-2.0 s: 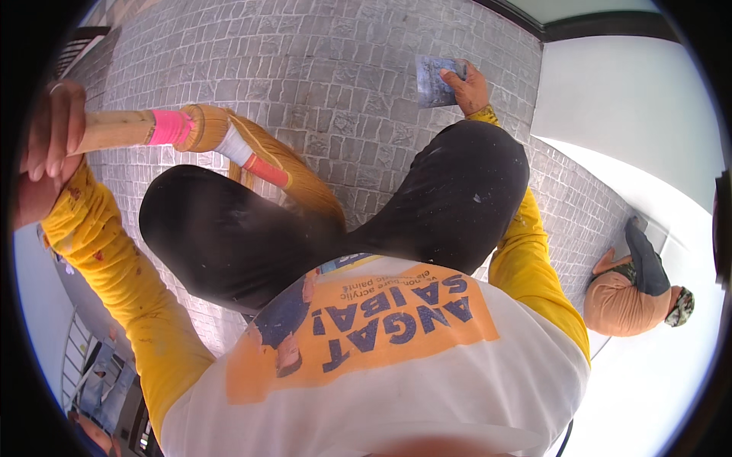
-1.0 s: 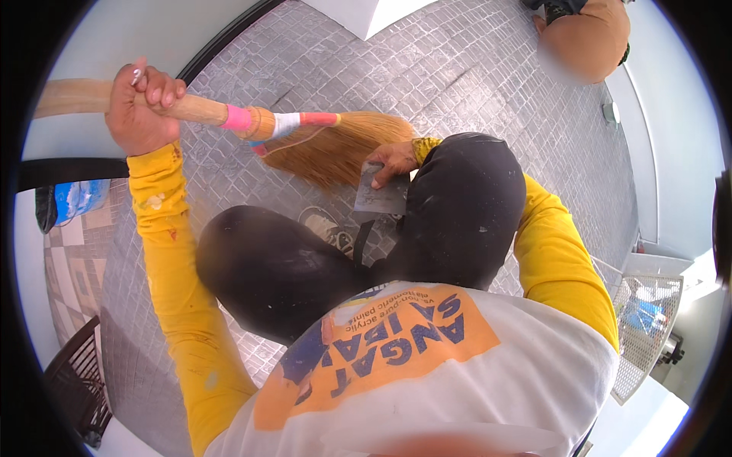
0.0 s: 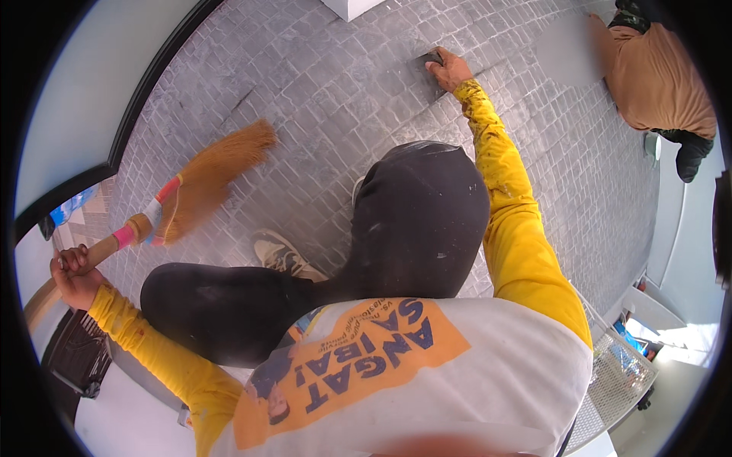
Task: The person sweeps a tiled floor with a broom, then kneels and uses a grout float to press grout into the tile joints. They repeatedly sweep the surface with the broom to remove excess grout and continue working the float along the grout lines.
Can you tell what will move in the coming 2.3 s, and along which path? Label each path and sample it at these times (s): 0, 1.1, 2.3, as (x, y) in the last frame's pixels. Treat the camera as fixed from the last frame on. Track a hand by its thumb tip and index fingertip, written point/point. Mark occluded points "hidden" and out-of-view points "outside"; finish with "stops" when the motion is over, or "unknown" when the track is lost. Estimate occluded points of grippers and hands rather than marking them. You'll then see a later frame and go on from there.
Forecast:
flat metal scraper (grout float): (430, 74) (410, 93) (414, 87)
left hand: (56, 258)/(67, 268) (72, 258)/(76, 244) (74, 261)/(76, 243)
right hand: (422, 69)/(426, 58) (412, 91)/(412, 83) (417, 88)/(414, 81)

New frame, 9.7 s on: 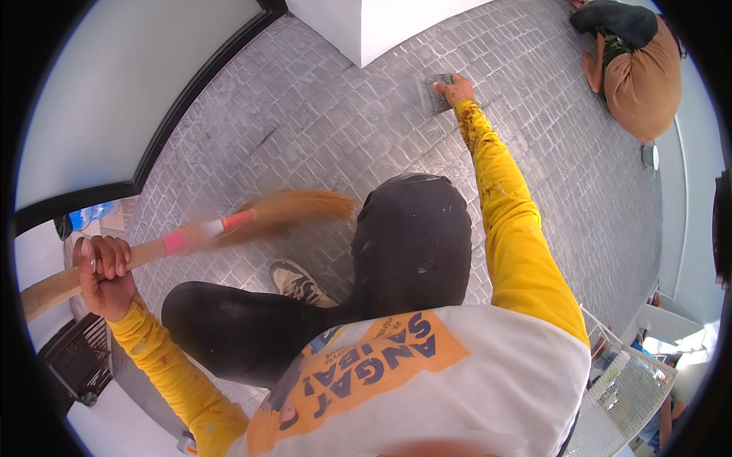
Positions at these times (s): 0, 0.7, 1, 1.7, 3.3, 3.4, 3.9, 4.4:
flat metal scraper (grout float): (438, 94) (411, 83) (414, 77) (403, 67) (431, 61) (427, 61) (400, 56) (434, 61)
left hand: (87, 246)/(97, 268) (102, 227)/(110, 238) (103, 230)/(109, 241) (104, 229)/(111, 241) (103, 222)/(109, 233) (102, 221)/(109, 230) (103, 219)/(110, 230) (103, 226)/(109, 230)
right hand: (434, 85)/(452, 73) (416, 66)/(430, 60) (415, 67)/(430, 63) (406, 72)/(405, 68) (423, 56)/(430, 51) (421, 55)/(424, 50) (406, 59)/(408, 58) (425, 53)/(431, 46)

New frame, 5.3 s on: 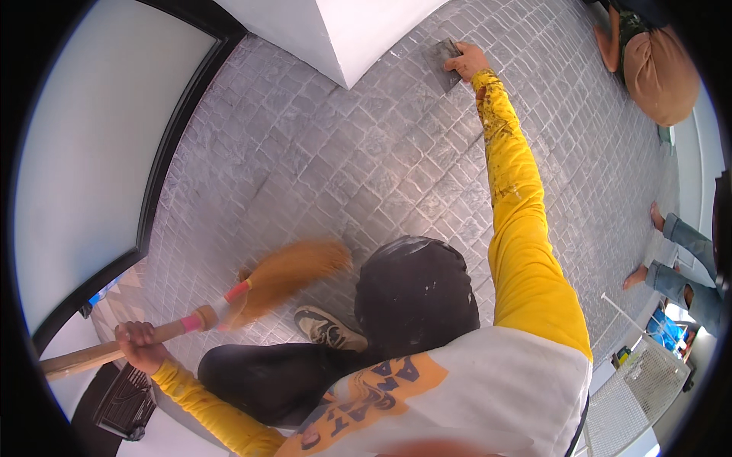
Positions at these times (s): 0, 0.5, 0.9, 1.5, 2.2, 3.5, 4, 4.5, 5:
straw broom with wooden handle: (207, 318) (207, 318) (208, 319) (208, 319) (209, 320) outside (660, 288) (526, 219) (656, 180)
flat metal scraper (grout float): (444, 64) (436, 60) (417, 50) (416, 49) (418, 64) (188, 397) (98, 260) (112, 236) (121, 235)
left hand: (122, 334)/(128, 333) (119, 329)/(128, 335) (119, 331)/(130, 342) (120, 330)/(131, 339) (124, 336)/(131, 338) (212, 430)/(188, 366) (100, 266)/(104, 248) (117, 244)/(121, 230) (125, 239)/(133, 228)
right hand: (441, 62)/(449, 44) (437, 66)/(442, 69) (412, 55)/(427, 62) (410, 56)/(421, 65) (409, 69)/(421, 81) unknown

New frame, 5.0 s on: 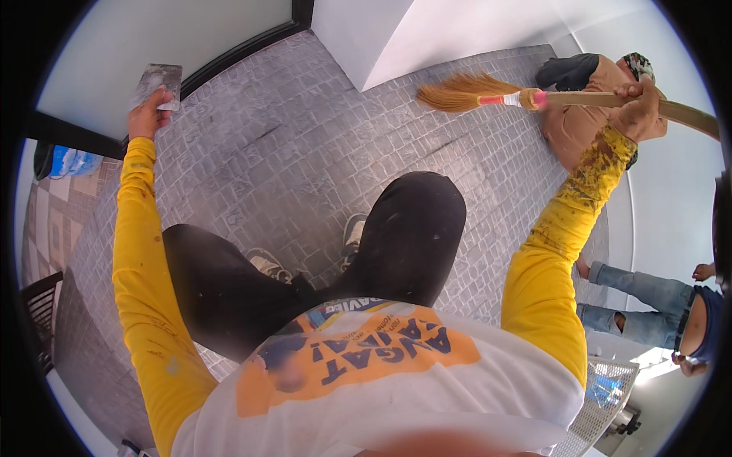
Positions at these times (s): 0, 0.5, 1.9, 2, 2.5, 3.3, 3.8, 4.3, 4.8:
straw broom with wooden handle: (528, 99) (502, 125) (264, 151) (245, 155) (249, 151) stops
flat metal scraper (grout float): (158, 87) (147, 78) (416, 95) (413, 90) (399, 79) (399, 76) (398, 79) (393, 79) (371, 116)
left hand: (161, 89)/(166, 91) (148, 83)/(156, 84) (147, 132)/(158, 99) (129, 137)/(140, 110) (132, 128)/(145, 102) stops
right hand: (645, 81)/(642, 91) (661, 101)/(659, 114) (427, 95)/(420, 86) (426, 93)/(417, 85) (411, 81)/(399, 76) (412, 81)/(401, 75) (407, 86)/(395, 80) (405, 81)/(394, 75) (379, 104)/(364, 104)

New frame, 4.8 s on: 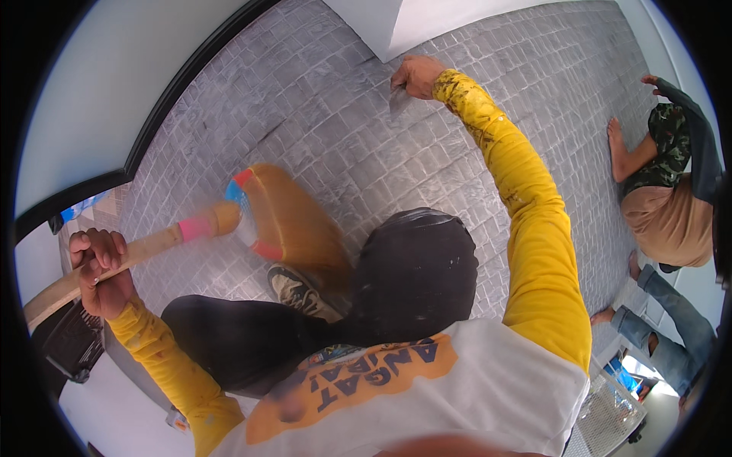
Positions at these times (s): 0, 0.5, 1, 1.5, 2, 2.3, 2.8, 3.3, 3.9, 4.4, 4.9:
straw broom with wooden handle: (226, 217) (219, 234) (188, 257) (132, 166) (215, 207) (283, 236) (191, 249) (193, 230) (188, 232) stops
flat metal scraper (grout float): (401, 97) (377, 97) (408, 169) (448, 175) (602, 102) (495, 94) (456, 63) (458, 54) (445, 56) (436, 53) (439, 50)
left hand: (93, 271)/(87, 239) (86, 295)/(77, 263) (80, 325)/(70, 297) (51, 309)/(54, 281) unknown
right hand: (411, 80)/(391, 80) (389, 91)/(372, 89) (399, 155)/(390, 151) (471, 174)/(469, 160) (622, 141)/(635, 121) (502, 90)/(503, 84) (459, 55)/(475, 51) (460, 50)/(470, 40) (447, 64)/(447, 54) (442, 62)/(442, 55) (438, 58)/(441, 53)

